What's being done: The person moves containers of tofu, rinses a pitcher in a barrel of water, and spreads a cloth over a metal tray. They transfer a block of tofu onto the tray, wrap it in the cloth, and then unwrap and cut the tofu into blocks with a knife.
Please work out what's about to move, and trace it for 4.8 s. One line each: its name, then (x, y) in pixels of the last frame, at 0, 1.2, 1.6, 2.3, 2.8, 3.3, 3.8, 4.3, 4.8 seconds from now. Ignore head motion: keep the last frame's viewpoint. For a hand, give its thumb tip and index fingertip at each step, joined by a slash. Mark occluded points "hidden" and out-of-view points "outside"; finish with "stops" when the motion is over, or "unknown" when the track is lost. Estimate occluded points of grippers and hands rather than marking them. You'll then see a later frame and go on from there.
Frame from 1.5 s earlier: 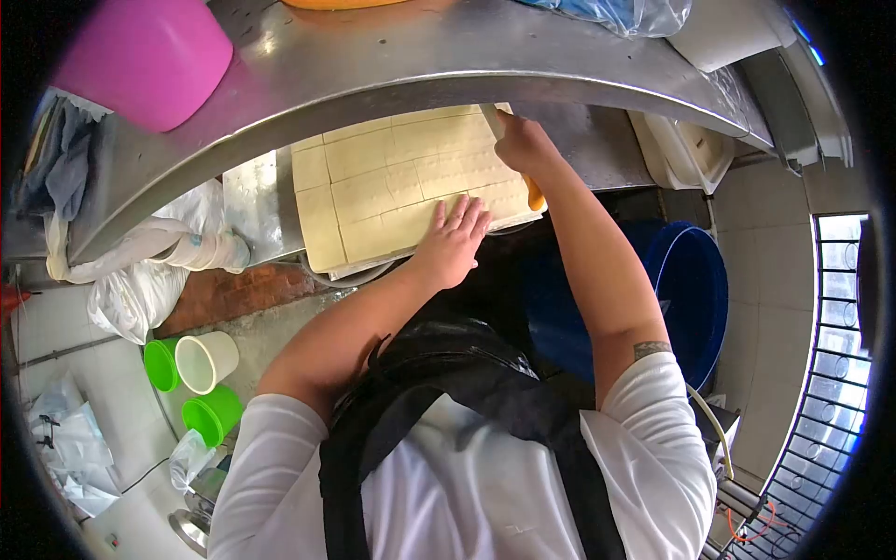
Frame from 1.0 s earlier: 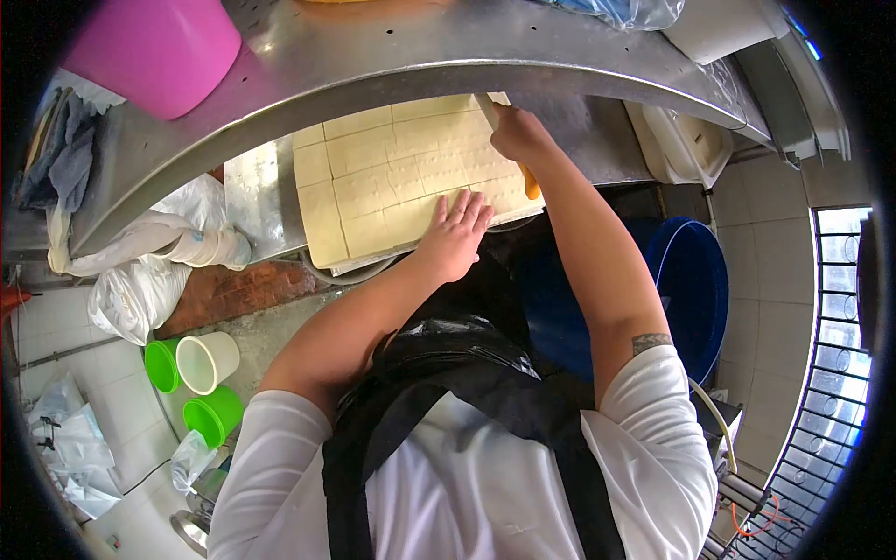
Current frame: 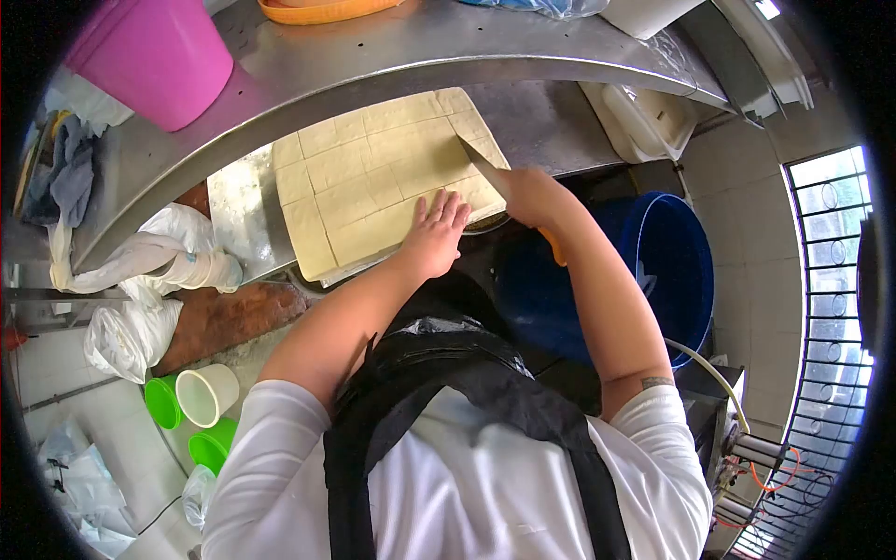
large tofu slab on a board: (384, 176) (384, 176) (384, 176) (384, 176) (391, 185) (366, 201) (353, 188) stops
left hand: (456, 247)/(465, 202) (320, 287)/(321, 284) (326, 280)/(329, 281) (327, 276)/(330, 280) (322, 282)/(323, 287) (294, 294)/(297, 293) (422, 273)/(422, 279) (539, 222)/(533, 225) (546, 248)/(536, 245)
right hand: (517, 195)/(494, 173) (565, 476)/(585, 479) (560, 474)/(566, 479) (552, 247)/(554, 245) (509, 182)/(505, 188) (489, 217)/(484, 218) (588, 261)/(586, 265) (664, 289)/(666, 304) (634, 275)/(638, 284)

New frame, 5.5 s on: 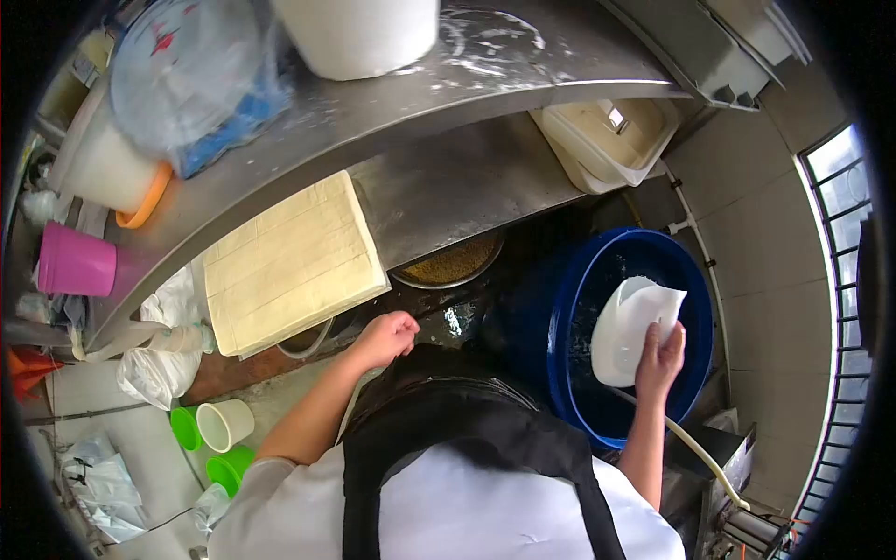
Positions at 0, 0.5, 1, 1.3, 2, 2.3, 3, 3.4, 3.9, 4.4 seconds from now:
white plastic jug pitcher: (633, 330) (366, 342) (316, 409) (366, 470) (298, 480) (276, 438) (362, 476) (363, 477) (358, 483) (372, 532)
left hand: (414, 330)/(416, 329) (423, 210)/(425, 211) (338, 312)/(338, 316) (304, 385)/(298, 381) (347, 393)/(343, 374) (332, 349)/(330, 331) (311, 349)/(313, 344) (284, 332)/(285, 330) (289, 338)/(290, 334) (300, 394)/(298, 372)
right hand: (653, 323)/(662, 314) (484, 259)/(514, 217) (410, 401)/(449, 361) (431, 458)/(462, 428) (313, 465)/(314, 435) (306, 452)/(306, 423) (378, 490)/(409, 479) (373, 497)/(405, 486) (363, 501)/(393, 494) (369, 550)/(392, 549)

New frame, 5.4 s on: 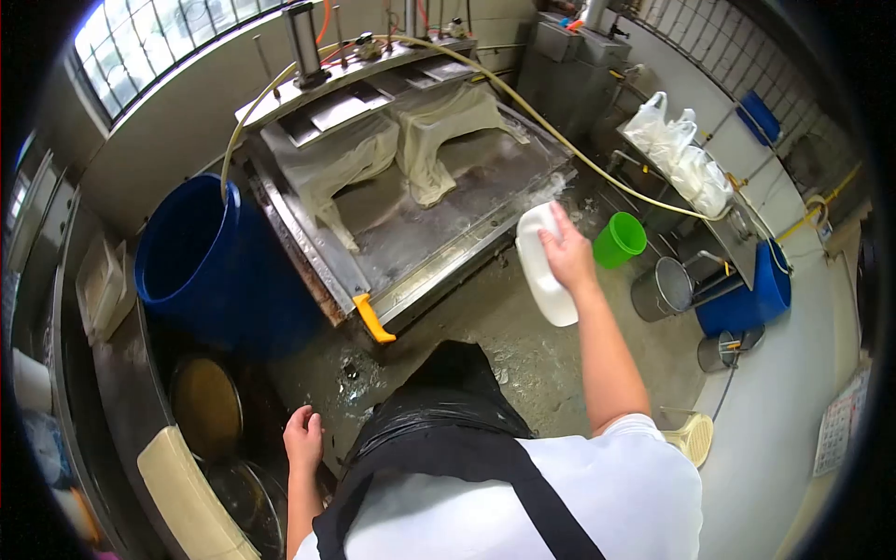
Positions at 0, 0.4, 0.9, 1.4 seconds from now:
white plastic jug pitcher: (547, 263) (442, 246) (369, 224) (369, 224)
left hand: (313, 411)/(312, 407) (317, 387)/(316, 388) (305, 432)/(303, 431) (351, 466)/(366, 475)
right hand: (542, 227)/(554, 199) (456, 217)/(474, 193) (370, 307)/(372, 286) (434, 408)/(452, 417)

